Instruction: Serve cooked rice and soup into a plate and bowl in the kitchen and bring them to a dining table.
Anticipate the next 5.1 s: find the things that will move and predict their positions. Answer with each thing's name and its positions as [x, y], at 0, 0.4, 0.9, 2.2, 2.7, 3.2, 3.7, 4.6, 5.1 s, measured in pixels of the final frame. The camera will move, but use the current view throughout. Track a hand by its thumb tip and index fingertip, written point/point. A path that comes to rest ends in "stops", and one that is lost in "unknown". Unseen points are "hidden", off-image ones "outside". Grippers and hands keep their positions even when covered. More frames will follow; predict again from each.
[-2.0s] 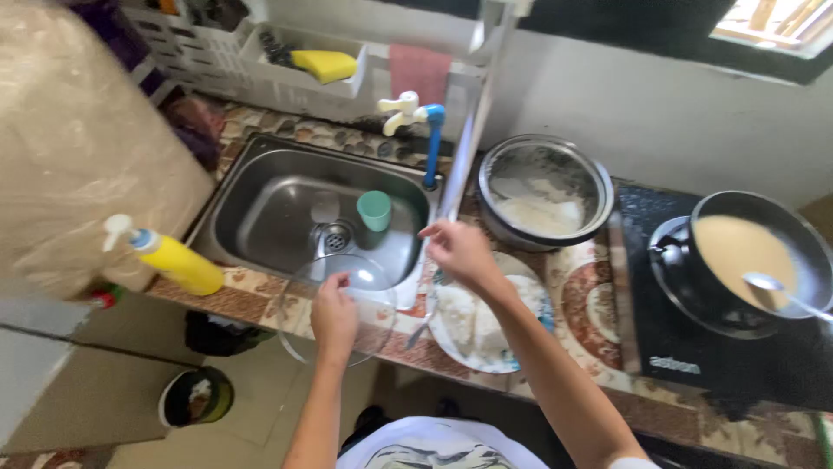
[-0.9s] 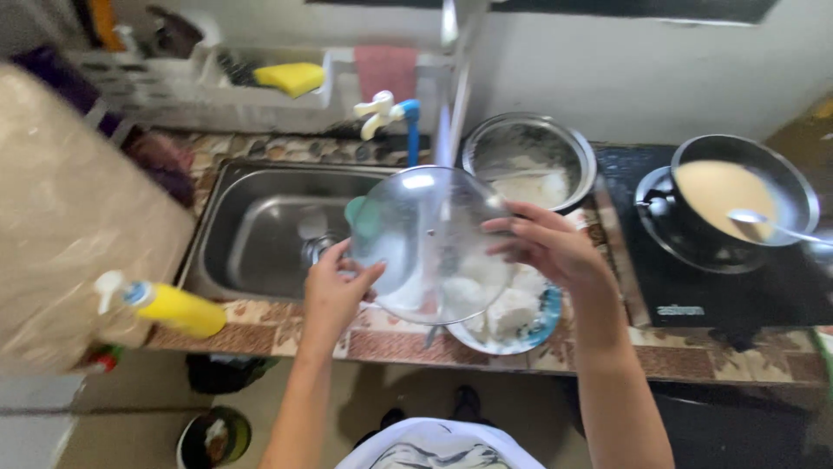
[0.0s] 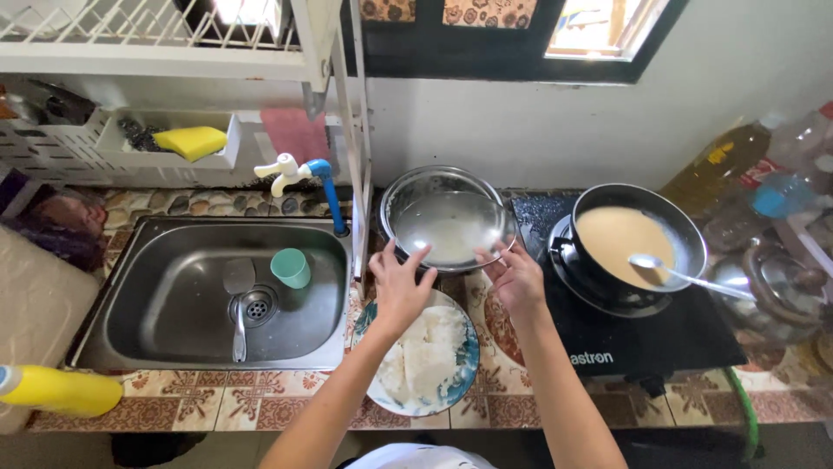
small green bowl: hidden hidden hidden outside outside outside [95, 266] [533, 396] [521, 370]
left hand: [434, 274]/[428, 249] [434, 272]/[424, 249] [434, 276]/[419, 248] outside outside outside [7, 339]/outside [487, 360]/[520, 357] [478, 342]/[504, 337]
right hand: [507, 250]/[506, 238] [487, 246]/[493, 252] [474, 247]/[486, 253] outside outside outside [192, 210]/[189, 236] [595, 405]/[582, 393] [572, 370]/[563, 360]

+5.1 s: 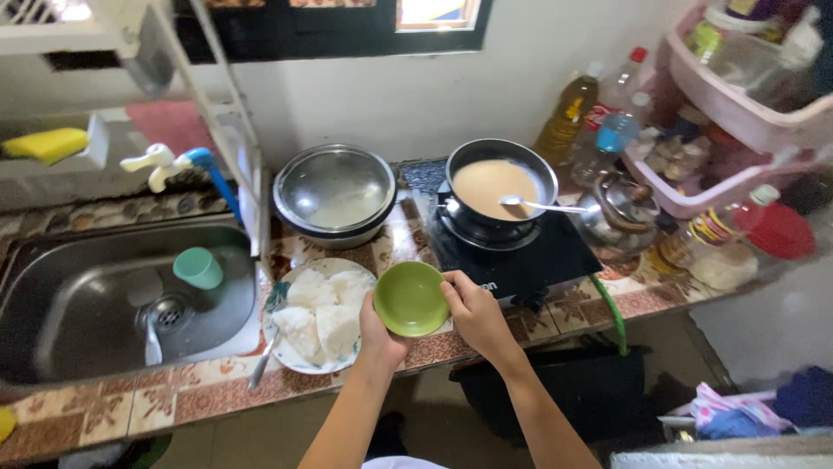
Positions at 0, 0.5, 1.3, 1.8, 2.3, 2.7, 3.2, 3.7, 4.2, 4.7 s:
small green bowl: [411, 298] [316, 316] outside outside [20, 304] [25, 307] [232, 320] [386, 346] [431, 268] [442, 241]
metal serving ladle: hidden hidden hidden hidden hidden [39, 134] [275, 241] [418, 295] [488, 179] [566, 167]
left hand: [378, 286]/[398, 277] [281, 313]/[306, 294] outside outside outside outside [194, 326]/[216, 296] [352, 341]/[381, 318] [404, 260]/[428, 243] [413, 232]/[435, 220]
right hand: [444, 284]/[441, 280] [342, 294]/[342, 287] outside outside outside [68, 104]/[81, 112] [304, 178]/[301, 178] [436, 264]/[420, 252] [498, 237]/[487, 229] [580, 174]/[580, 175]

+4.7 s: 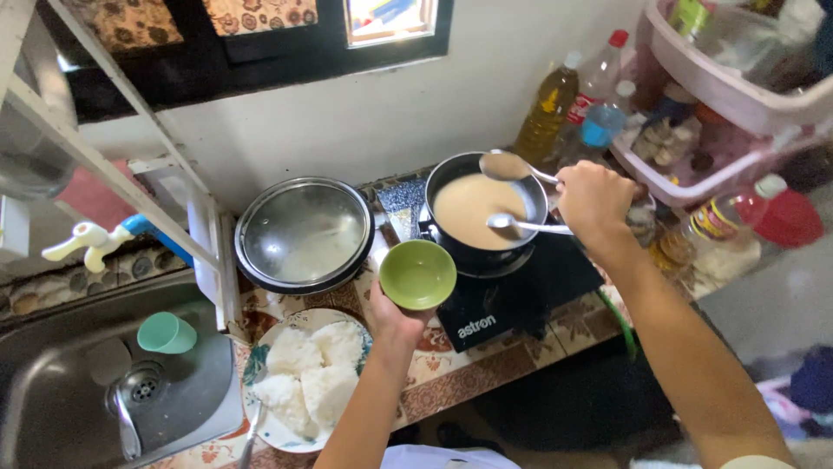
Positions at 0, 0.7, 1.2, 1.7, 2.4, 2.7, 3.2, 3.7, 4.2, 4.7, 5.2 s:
small green bowl: [418, 275] [419, 272] [427, 256] [430, 227] [461, 196] [453, 203] [445, 209] [447, 210] [446, 210] [435, 215] [419, 221]
metal serving ladle: [544, 177] [534, 181] [510, 210] [524, 189] [534, 169] [523, 174] [518, 180] [522, 177] [525, 177] [547, 163] [541, 187]
left hand: [384, 269]/[407, 252] [389, 274]/[404, 256] [393, 259]/[410, 240] [395, 229]/[415, 212] [428, 197]/[445, 178] [420, 209]/[437, 189] [402, 218]/[429, 202] [406, 220]/[428, 207] [405, 219]/[429, 205] [397, 224]/[416, 214] [384, 234]/[398, 222]
right hand: [561, 184]/[561, 185] [546, 186]/[543, 180] [525, 212]/[523, 205] [552, 195]/[548, 188] [566, 180]/[564, 169] [555, 181]/[567, 189] [553, 188]/[560, 192] [561, 188]/[555, 183] [561, 191]/[554, 179] [565, 166]/[564, 162] [560, 192]/[559, 188]

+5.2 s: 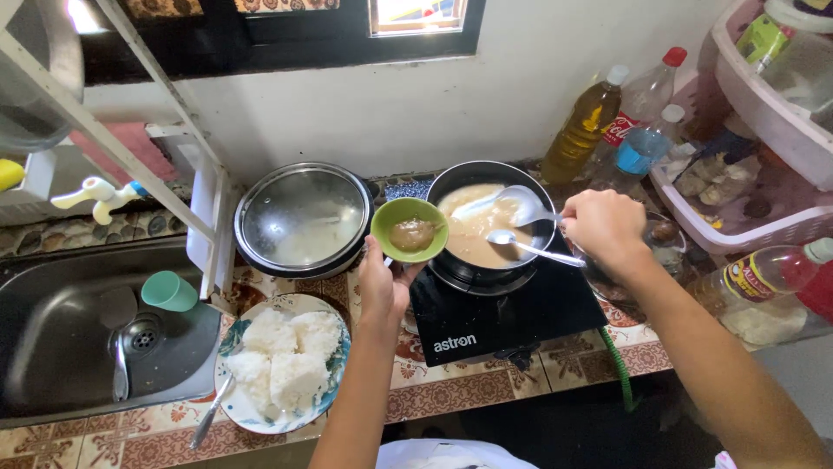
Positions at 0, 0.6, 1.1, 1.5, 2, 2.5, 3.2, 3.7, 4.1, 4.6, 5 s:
small green bowl: [409, 231] [404, 231] [406, 230] [413, 227] [438, 226] [432, 227] [428, 230] [409, 236] [403, 240] [411, 243] [410, 244]
metal serving ladle: [547, 215] [500, 239] [498, 238] [523, 212] [491, 226] [481, 221] [547, 190] [529, 189] [490, 199] [527, 200] [524, 217]
left hand: [368, 238]/[387, 227] [364, 239]/[384, 227] [371, 237]/[384, 224] [377, 235]/[390, 222] [400, 234]/[418, 224] [392, 235]/[414, 226] [389, 238]/[409, 226] [371, 245]/[386, 234] [366, 248]/[382, 236] [371, 250]/[391, 240] [370, 250]/[389, 240]
right hand: [565, 224]/[566, 220] [518, 247]/[520, 240] [519, 247]/[521, 240] [551, 222]/[554, 216] [518, 236]/[527, 234] [519, 236]/[517, 235] [567, 199]/[570, 193] [549, 195]/[547, 193] [521, 204]/[515, 204] [550, 205]/[557, 209] [550, 222]/[558, 225]

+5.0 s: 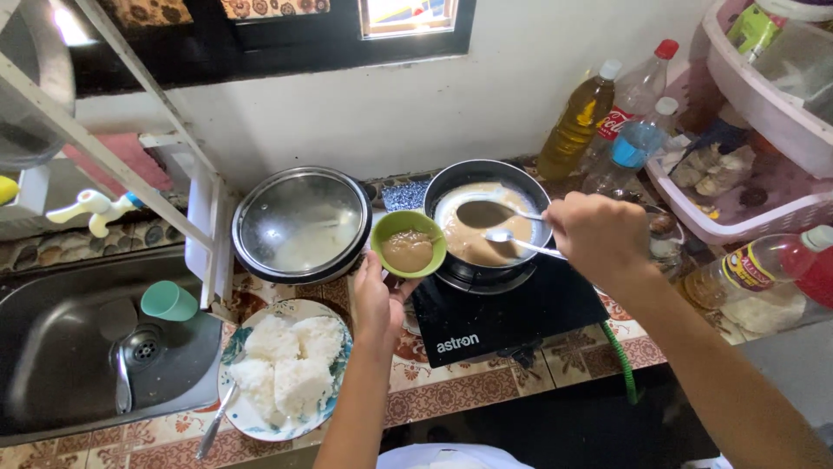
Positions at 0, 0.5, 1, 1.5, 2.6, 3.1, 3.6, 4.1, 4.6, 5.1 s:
small green bowl: [407, 245] [419, 244] [415, 244] [414, 245] [433, 242] [428, 238] [428, 243] [434, 242] [414, 243] [400, 246]
metal serving ladle: [521, 215] [530, 222] [560, 219] [505, 249] [513, 207] [478, 227] [478, 223] [530, 205] [543, 235] [481, 235]
metal tablespoon: [530, 246] [540, 224] [555, 192] [530, 202] stops
left hand: [368, 253]/[386, 242] [381, 250]/[399, 239] [376, 253]/[394, 241] [376, 252]/[392, 241] [395, 248]/[413, 238] [387, 245]/[410, 235] [386, 247]/[411, 239] [394, 247]/[416, 240] [376, 251]/[393, 241] [362, 254]/[380, 242]
right hand: [547, 218]/[555, 222] [563, 233]/[563, 236] [585, 222]/[587, 223] [528, 255]/[533, 252] [550, 218]/[554, 216] [512, 237]/[526, 243] [524, 241]/[522, 240] [562, 224]/[568, 213] [567, 237]/[567, 242] [495, 246]/[506, 249]

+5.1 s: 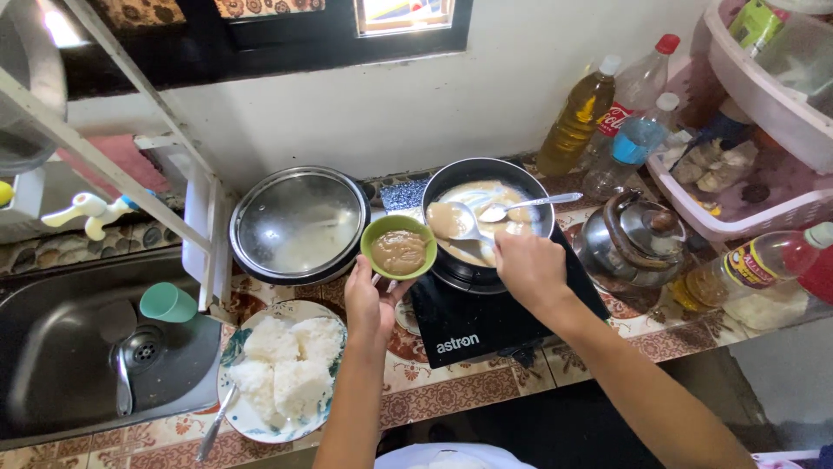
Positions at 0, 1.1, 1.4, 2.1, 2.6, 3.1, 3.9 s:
small green bowl: [398, 248] [423, 247] [422, 246] [421, 247] [422, 244] [390, 248] [409, 248]
metal serving ladle: [480, 236] [496, 238] [475, 245] [482, 230] [530, 197] [491, 194] [541, 213]
left hand: [360, 256]/[378, 244] [385, 249]/[409, 241] [382, 252]/[407, 245] [380, 250]/[405, 241] [381, 249]/[406, 241] [350, 258]/[368, 246] [369, 254]/[389, 245]
right hand: [495, 247]/[506, 250] [528, 253]/[533, 256] [500, 256]/[513, 263] [513, 247]/[519, 247] [549, 206]/[555, 202] [513, 203]/[514, 200] [578, 221]/[589, 222]

